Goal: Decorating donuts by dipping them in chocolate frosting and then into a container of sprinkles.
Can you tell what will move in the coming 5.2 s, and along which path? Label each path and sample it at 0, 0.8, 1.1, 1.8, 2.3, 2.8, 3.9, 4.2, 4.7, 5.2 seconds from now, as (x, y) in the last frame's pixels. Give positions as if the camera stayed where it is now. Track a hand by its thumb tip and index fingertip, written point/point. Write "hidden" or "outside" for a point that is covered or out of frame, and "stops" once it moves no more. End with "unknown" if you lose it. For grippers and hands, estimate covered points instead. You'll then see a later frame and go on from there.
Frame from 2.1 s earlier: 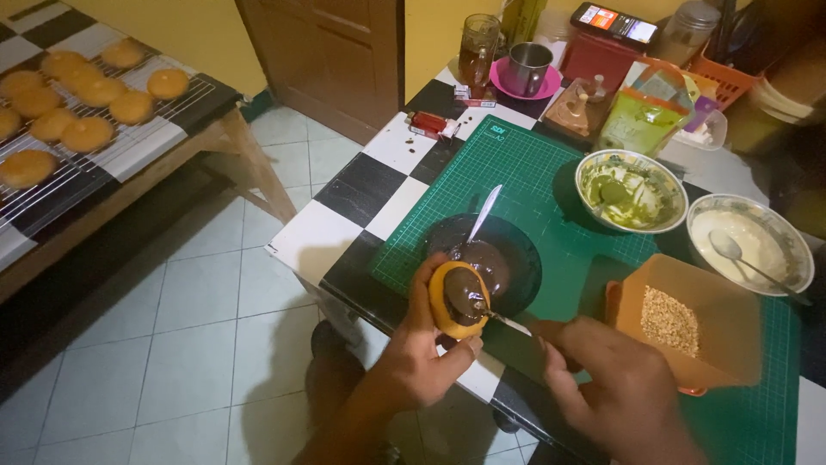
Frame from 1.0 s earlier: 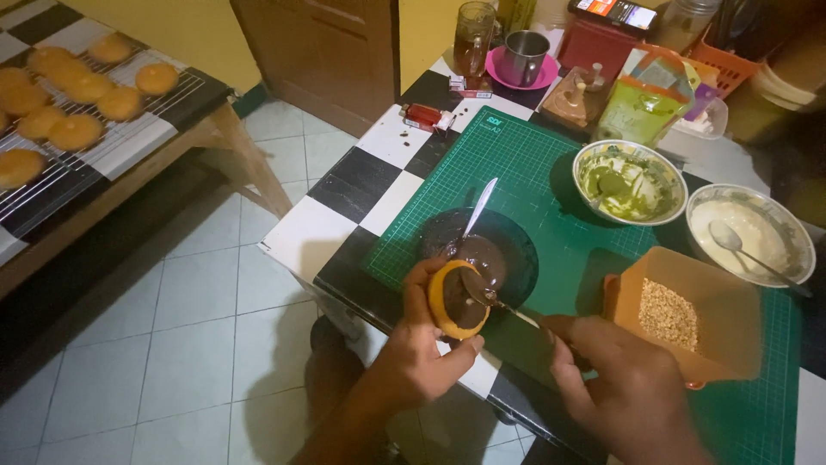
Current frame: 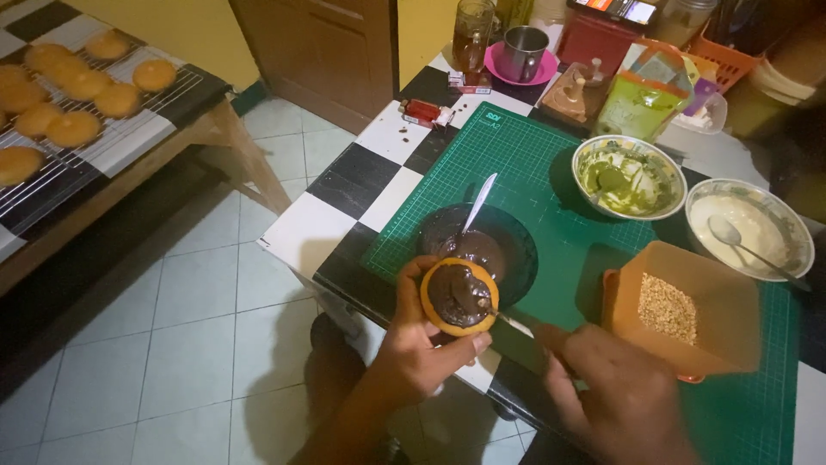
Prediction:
left hand: (486, 353)/(451, 270) (484, 342)/(443, 267) (480, 340)/(438, 267) (482, 342)/(442, 271) (480, 353)/(455, 265) (474, 343)/(444, 256) (489, 344)/(434, 267) (484, 339)/(437, 256) (482, 340)/(435, 270) (481, 340)/(440, 268)

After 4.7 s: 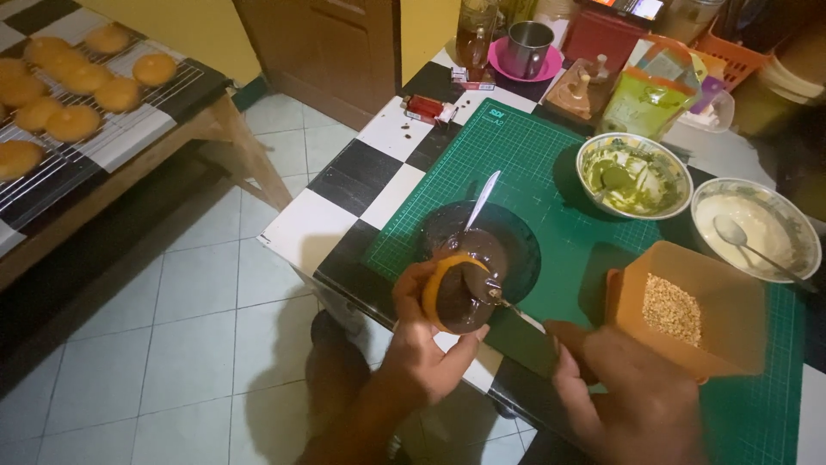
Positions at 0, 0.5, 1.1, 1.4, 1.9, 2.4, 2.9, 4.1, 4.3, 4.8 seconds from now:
metal frosting spoon: (511, 307) (507, 311) (510, 315) (501, 321) (516, 311) (501, 311) (511, 310) (500, 328) (498, 328) (488, 329)
left hand: (484, 339)/(437, 267) (483, 338)/(443, 266) (489, 340)/(445, 268) (485, 336)/(440, 271) (484, 337)/(432, 274) (485, 334)/(441, 270) (482, 335)/(442, 273) (480, 337)/(439, 259) (486, 338)/(433, 251) (489, 340)/(431, 251)
right hand: (561, 354)/(553, 346) (558, 355)/(550, 347) (559, 361)/(545, 341) (551, 364)/(539, 347) (565, 358)/(554, 349) (546, 352)/(538, 336) (565, 347)/(547, 341) (544, 370)/(534, 348) (535, 366)/(529, 343) (518, 368)/(510, 341)

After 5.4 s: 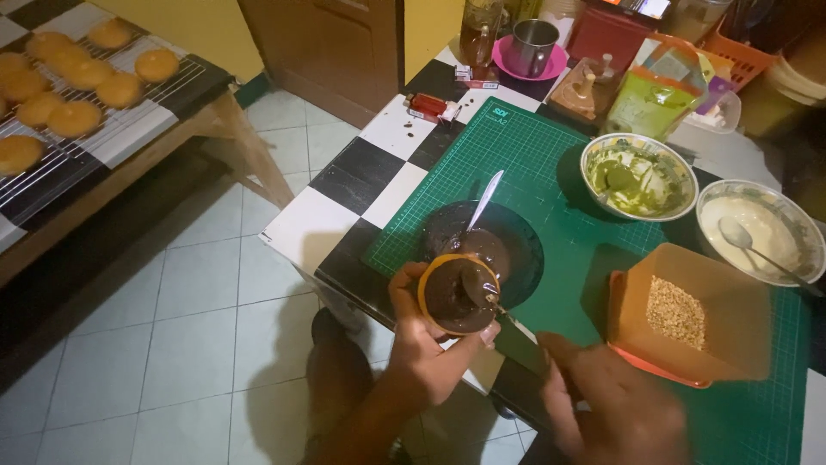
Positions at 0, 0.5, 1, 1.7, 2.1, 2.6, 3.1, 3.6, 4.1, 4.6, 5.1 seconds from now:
chocolate-frosted donut: (458, 293) (458, 295) (460, 296) (463, 300) (460, 299) (460, 300) (456, 292) (447, 290) (473, 295) (503, 299) (498, 299)
metal frosting spoon: (508, 318) (508, 319) (508, 321) (498, 333) (508, 328) (509, 330) (509, 326) (510, 279) (557, 293) stops
orange plastic tub of nut sprinkles: (692, 313) (692, 313) (692, 313) (692, 313) (692, 313) (692, 313) (692, 313) (692, 313) (692, 313) (711, 304) (684, 309)
left hand: (492, 340)/(438, 271) (491, 341)/(451, 262) (493, 342)/(460, 267) (490, 347)/(446, 269) (492, 339)/(446, 269) (487, 334)/(445, 271) (485, 339)/(439, 260) (473, 336)/(434, 262) (499, 344)/(457, 260) (534, 349)/(490, 258) (527, 351)/(481, 260)
right hand: (549, 365)/(541, 344) (542, 364)/(539, 344) (544, 361)/(539, 346) (537, 372)/(531, 357) (555, 370)/(545, 354) (556, 373)/(548, 358) (563, 373)/(551, 353) (536, 298)/(540, 297) (722, 327)/(726, 329) (735, 334)/(721, 346) (727, 331)/(713, 334)

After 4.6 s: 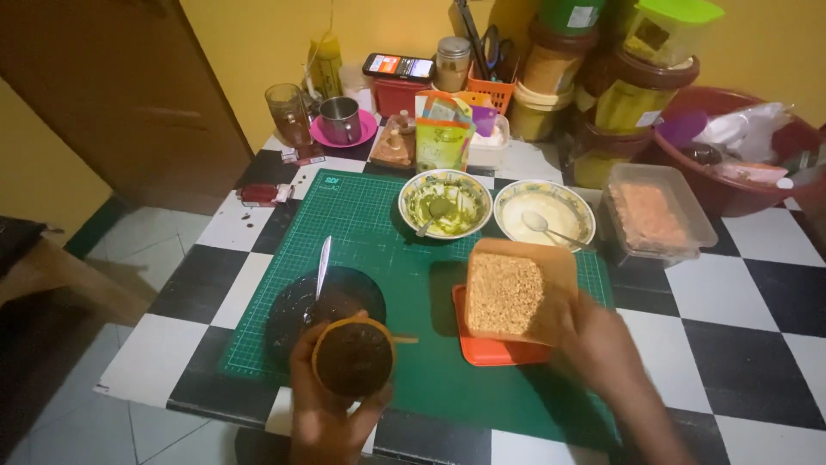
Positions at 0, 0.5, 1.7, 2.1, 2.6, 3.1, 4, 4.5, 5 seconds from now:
chocolate-frosted donut: (354, 358) (350, 359) (415, 365) (479, 384) (495, 391) (503, 285) (498, 298) stops
orange plastic tub of nut sprinkles: (520, 292) (507, 303) (500, 300) stops
left hand: (395, 393)/(331, 324) (390, 397)/(324, 329) (443, 421)/(403, 325) (503, 432)/(462, 334) (511, 446)/(474, 338) (366, 403)/(322, 333) (250, 343)/(209, 325) (246, 341)/(210, 323) (242, 346)/(214, 325)
right hand: (561, 305)/(562, 316) (553, 305)/(553, 309) (541, 323)/(522, 314) (513, 364)/(469, 337) (537, 377)/(488, 345) (512, 299)/(504, 272) (494, 298)/(509, 291) (508, 305)/(517, 308) (502, 300)/(516, 310)

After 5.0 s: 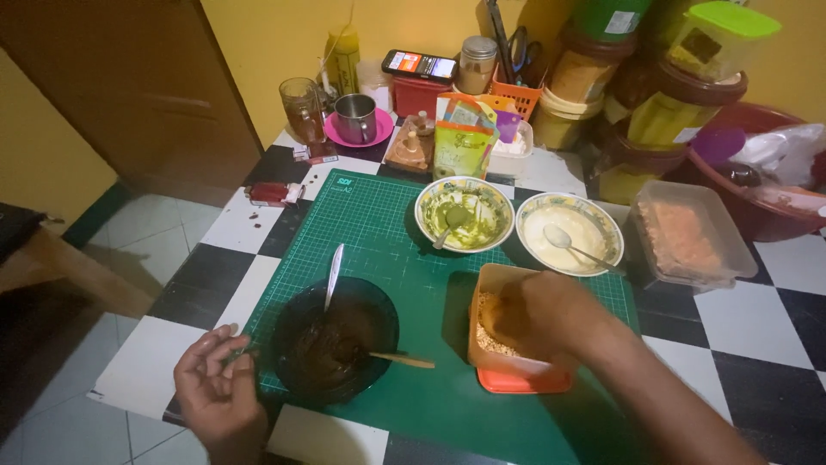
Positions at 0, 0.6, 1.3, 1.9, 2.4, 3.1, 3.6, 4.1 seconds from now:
chocolate-frosted donut: (511, 315) (511, 319) (562, 292) (567, 292) (554, 294) (513, 315) (548, 291) (564, 278)
left hand: (245, 360)/(215, 337) (253, 358)/(220, 336) (254, 358)/(218, 335) (262, 361)/(223, 339) (246, 352)/(217, 337) (267, 366)/(220, 333) (269, 398)/(218, 341) (279, 387)/(257, 329)
right hand: (521, 322)/(535, 333) (494, 323)/(493, 307) (582, 286)/(544, 274) (600, 277)/(561, 259) (589, 287)/(544, 257) (506, 325)/(509, 301) (560, 286)/(549, 269) (594, 263)/(555, 250)

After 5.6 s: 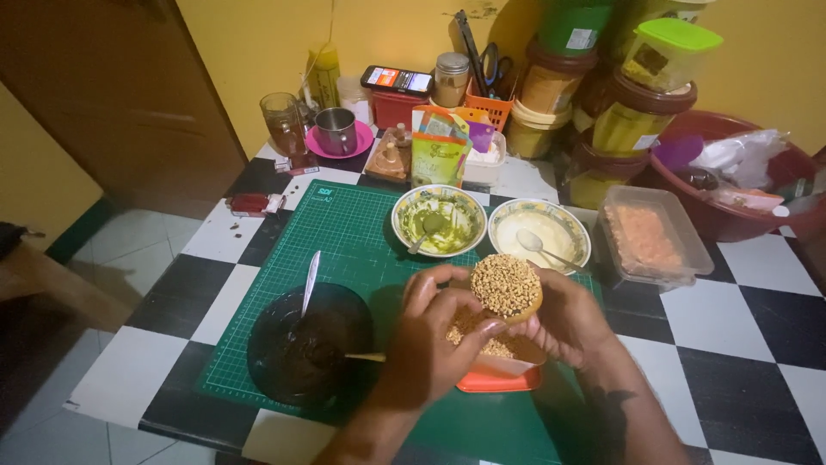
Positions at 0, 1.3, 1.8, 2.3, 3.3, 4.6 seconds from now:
chocolate-frosted donut: (506, 287) (509, 291) (507, 341) (437, 455) (441, 363) outside
left hand: (497, 327)/(475, 309) (485, 316)/(464, 305) (465, 395)/(442, 316) outside/(409, 416) (434, 411)/(410, 329) outside
right hand: (527, 270)/(500, 267) (530, 274)/(497, 272) (523, 309)/(482, 313) (444, 396)/(418, 420) (491, 369)/(481, 351) outside

